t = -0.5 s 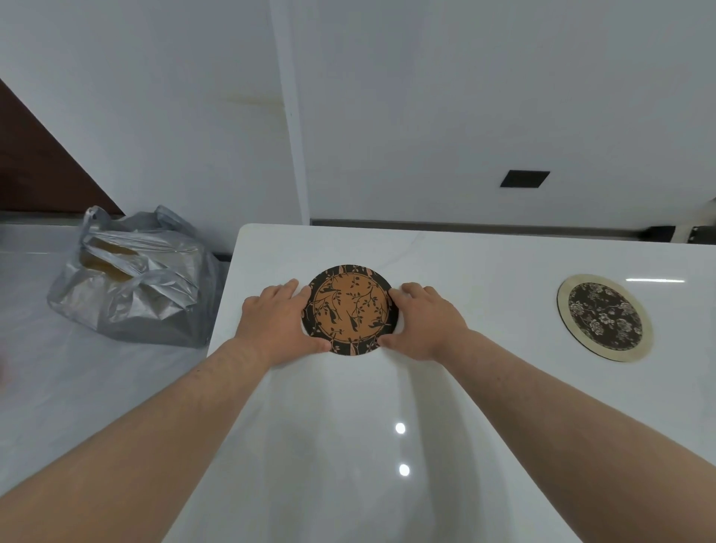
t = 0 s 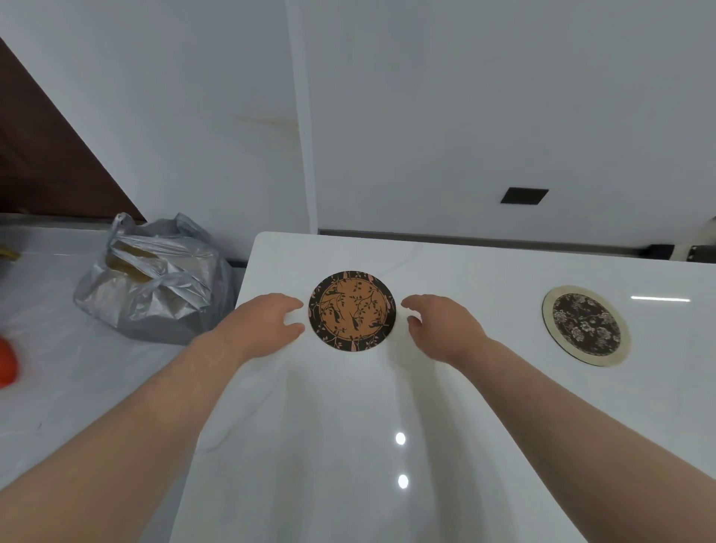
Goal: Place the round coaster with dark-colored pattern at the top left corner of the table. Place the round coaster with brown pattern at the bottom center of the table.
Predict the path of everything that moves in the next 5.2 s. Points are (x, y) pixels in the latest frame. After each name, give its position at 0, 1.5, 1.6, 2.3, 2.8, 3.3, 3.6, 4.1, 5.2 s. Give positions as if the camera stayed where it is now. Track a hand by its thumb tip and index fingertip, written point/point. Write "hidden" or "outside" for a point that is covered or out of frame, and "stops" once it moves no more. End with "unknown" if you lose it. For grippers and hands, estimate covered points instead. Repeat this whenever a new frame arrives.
left hand: (302, 322)/(299, 297) outside/(301, 462) outside/(325, 507) outside outside outside outside outside/(695, 495) outside
right hand: (414, 312)/(404, 297) outside/(535, 475) outside unknown

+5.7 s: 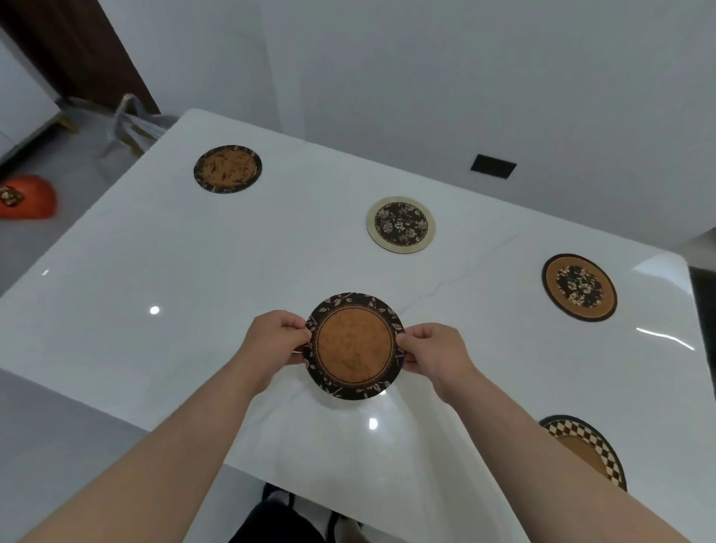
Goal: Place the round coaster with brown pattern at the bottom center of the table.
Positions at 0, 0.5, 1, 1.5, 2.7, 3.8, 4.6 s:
round brown coaster with dark leaf-patterned rim: (354, 346) (286, 342) (149, 339) (62, 327) (119, 285) (125, 299) (128, 294)
left hand: (307, 334)/(307, 331) (228, 345)/(229, 329) (80, 341)/(79, 325) outside (73, 271)/(74, 260) (76, 318)/(109, 257) (81, 305)/(110, 251)
right hand: (398, 338)/(399, 343) (332, 331)/(332, 337) (193, 326)/(196, 333) (108, 316)/(106, 323) (157, 286)/(149, 289) (115, 329)/(175, 281) (122, 326)/(176, 280)

